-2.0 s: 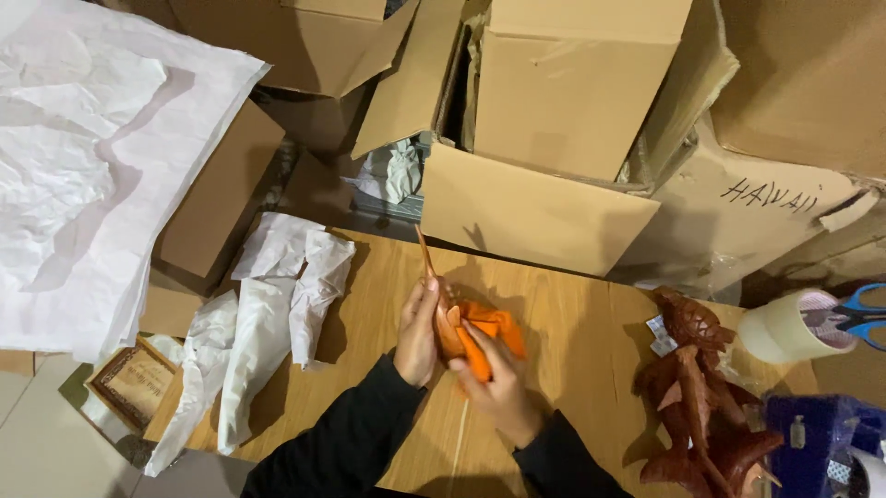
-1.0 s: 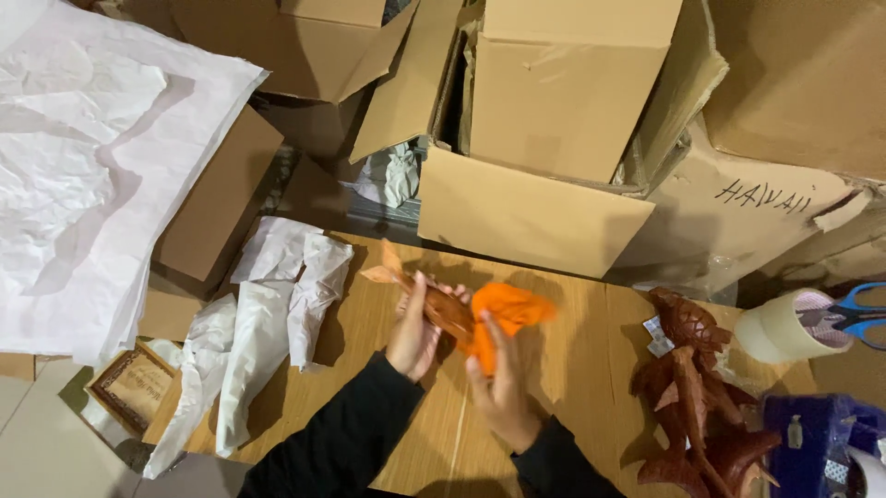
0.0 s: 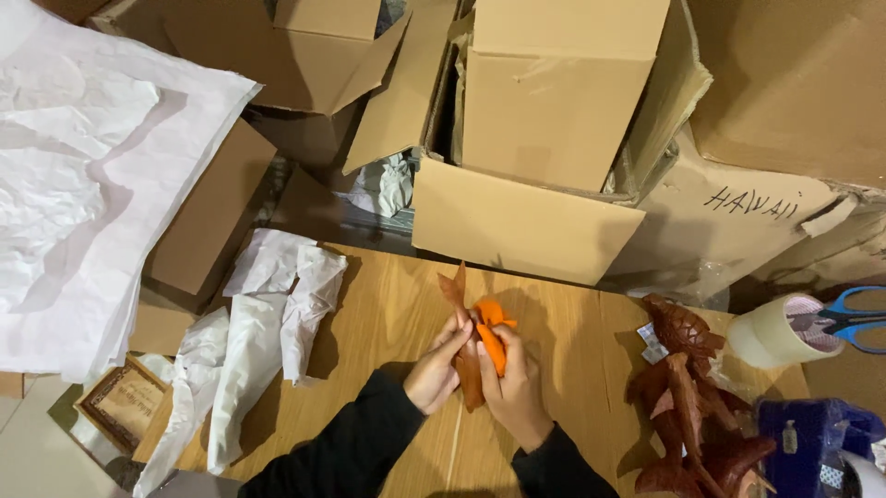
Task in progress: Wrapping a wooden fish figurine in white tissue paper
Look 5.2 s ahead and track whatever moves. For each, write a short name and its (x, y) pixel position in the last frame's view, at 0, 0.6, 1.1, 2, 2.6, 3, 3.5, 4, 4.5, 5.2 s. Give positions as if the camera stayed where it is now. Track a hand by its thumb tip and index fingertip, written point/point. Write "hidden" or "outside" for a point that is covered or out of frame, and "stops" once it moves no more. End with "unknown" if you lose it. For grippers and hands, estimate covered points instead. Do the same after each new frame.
wooden fish figurine: (468, 353) (465, 343) (455, 329) (462, 337) (467, 339) (470, 341) (463, 353) (473, 404) (474, 405) (433, 336)
orange cloth: (491, 332) (491, 350) (474, 350) (486, 353) (488, 352) (489, 348) (485, 337) (524, 334) (519, 356) (452, 326)
left hand: (469, 326)/(481, 316) (466, 328)/(488, 317) (450, 310)/(468, 317) (461, 329)/(477, 321) (460, 325)/(480, 320) (473, 336)/(489, 320) (465, 319)/(486, 313) (504, 371)/(514, 390) (503, 371)/(505, 393) (409, 306)/(432, 313)
right hand: (486, 350)/(495, 331) (482, 354)/(484, 332) (463, 362)/(470, 333) (485, 357)/(479, 332) (485, 359)/(476, 328) (481, 357)/(482, 321) (484, 354)/(486, 322) (513, 326)/(514, 324) (515, 319)/(511, 339) (452, 362)/(449, 320)

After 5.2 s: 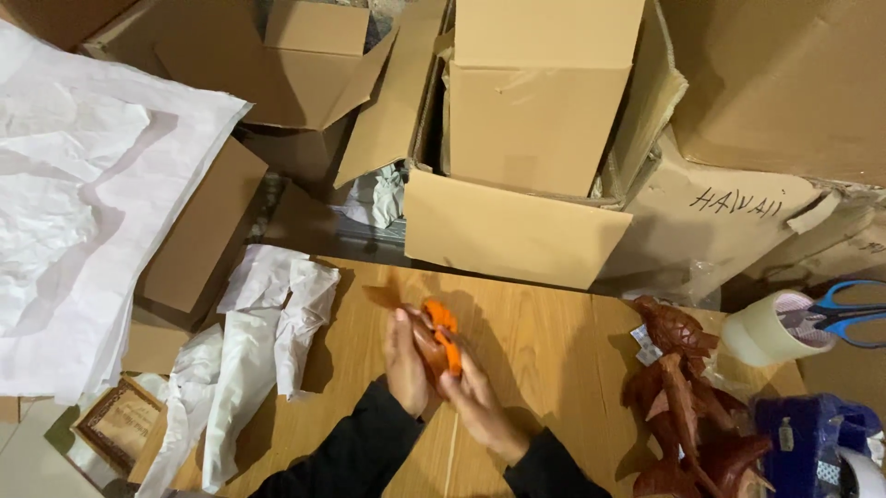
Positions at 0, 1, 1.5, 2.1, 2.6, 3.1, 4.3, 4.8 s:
wooden fish figurine: (426, 344) (452, 350) (450, 344) (440, 349) (422, 338) (427, 336) (424, 352) (426, 356)
orange cloth: (444, 333) (471, 347) (476, 356) (469, 393) (443, 324) (449, 346) (452, 384) (447, 396)
left hand: (401, 315)/(426, 321) (448, 328)/(459, 307) (443, 323)/(455, 318) (426, 323)/(442, 326) (420, 318)/(432, 332) (424, 310)/(437, 324) (400, 312)/(415, 324) (411, 319)/(420, 331)
right hand: (445, 370)/(442, 328) (447, 371)/(458, 330) (445, 368)/(458, 335) (453, 362)/(467, 359) (435, 385)/(435, 347) (441, 381)/(441, 354) (426, 388)/(432, 348) (444, 389)/(450, 349)

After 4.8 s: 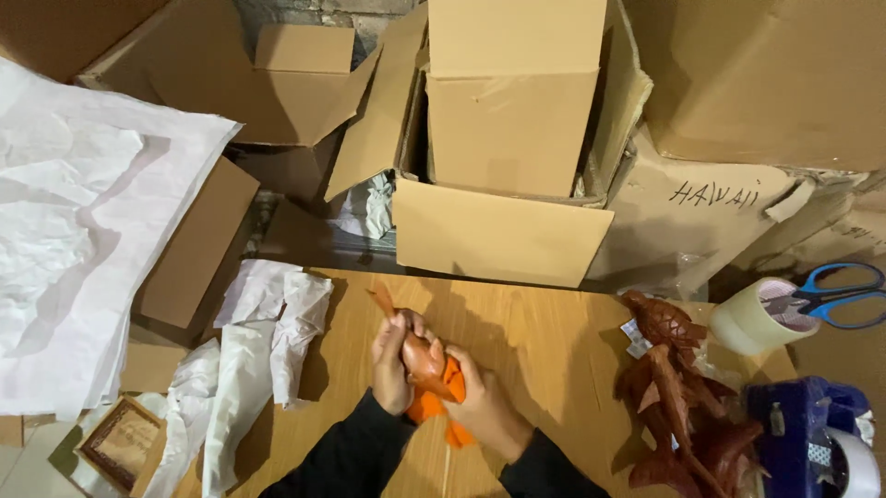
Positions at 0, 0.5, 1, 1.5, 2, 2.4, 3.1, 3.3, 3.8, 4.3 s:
wooden fish figurine: (418, 354) (440, 369) (411, 345) (413, 350) (459, 400) (466, 413) (414, 352) (395, 343) (428, 349) (433, 349)
orange cloth: (442, 393) (454, 427) (441, 346) (449, 360) (486, 324) (480, 338) (453, 333) (433, 350) (456, 345) (457, 338)
left hand: (402, 318)/(412, 330) (424, 330)/(435, 339) (383, 314)/(393, 322) (396, 317)/(401, 330) (475, 365)/(493, 348) (486, 378)/(495, 379) (398, 315)/(409, 331) (381, 307)/(385, 321) (414, 313)/(422, 329) (433, 333)/(450, 351)
right hand: (439, 387)/(442, 347) (472, 352)/(428, 351) (462, 358)/(444, 356) (453, 378)/(452, 363) (475, 360)/(491, 319) (487, 340)/(502, 319) (439, 388)/(428, 343) (420, 402)/(400, 371) (427, 383)/(429, 333) (434, 389)/(431, 345)

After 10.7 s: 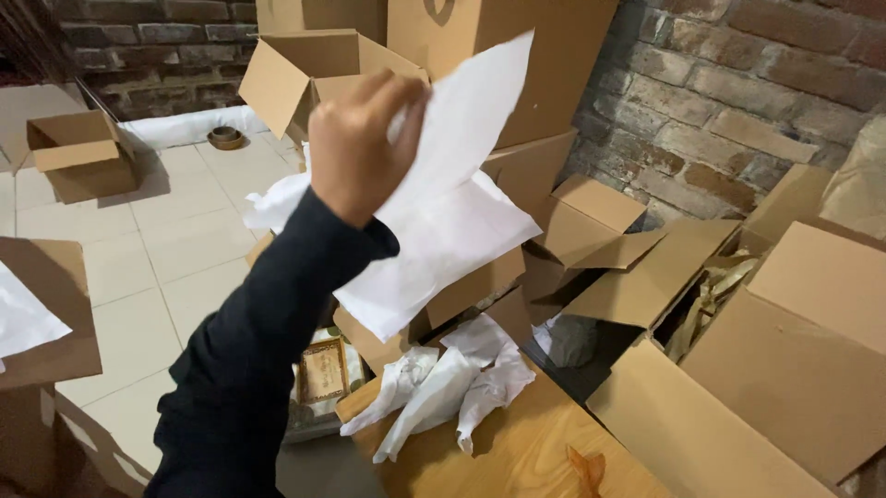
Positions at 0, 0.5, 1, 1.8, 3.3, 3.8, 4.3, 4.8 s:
white tissue paper sheet: (454, 131) (557, 326) (569, 483) outside outside outside outside outside
left hand: (423, 88)/(416, 98) outside outside outside outside outside outside outside

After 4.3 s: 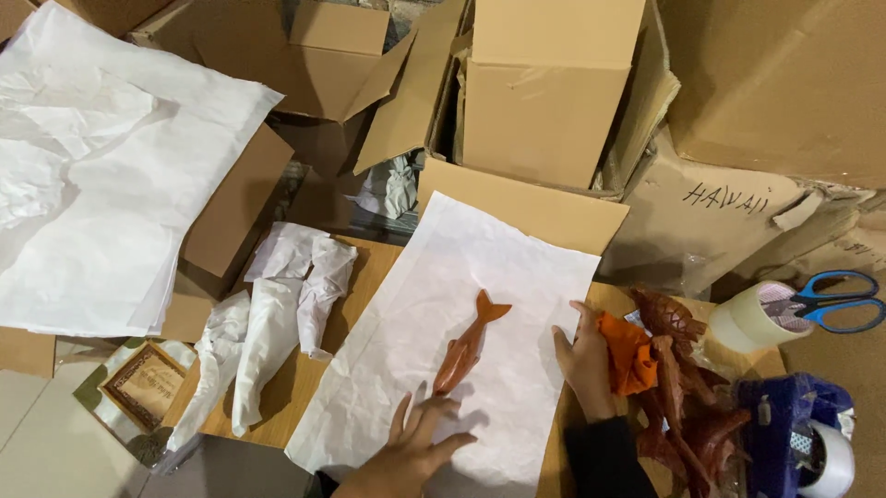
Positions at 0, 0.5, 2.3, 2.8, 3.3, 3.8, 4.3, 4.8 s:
wooden fish figurine: (465, 349) (503, 357) (529, 383) (533, 355) (533, 355) (533, 355) (533, 355) hidden
white tissue paper sheet: (454, 357) (500, 358) (492, 380) (484, 381) (467, 378) (460, 382) stops
left hand: (436, 477)/(471, 442) (482, 414)/(493, 382) (358, 436)/(367, 412) (363, 414)/(368, 378) (353, 400)/(369, 374) (455, 438)/(469, 408) (514, 423)/(530, 378) (509, 419)/(516, 373)
right hand: (558, 329)/(569, 304) (603, 358)/(602, 348) (647, 446)/(690, 452) (605, 369)/(585, 350) (504, 423)/(518, 367) (496, 436)/(517, 368) (497, 437)/(528, 363) (502, 390)/(545, 342)

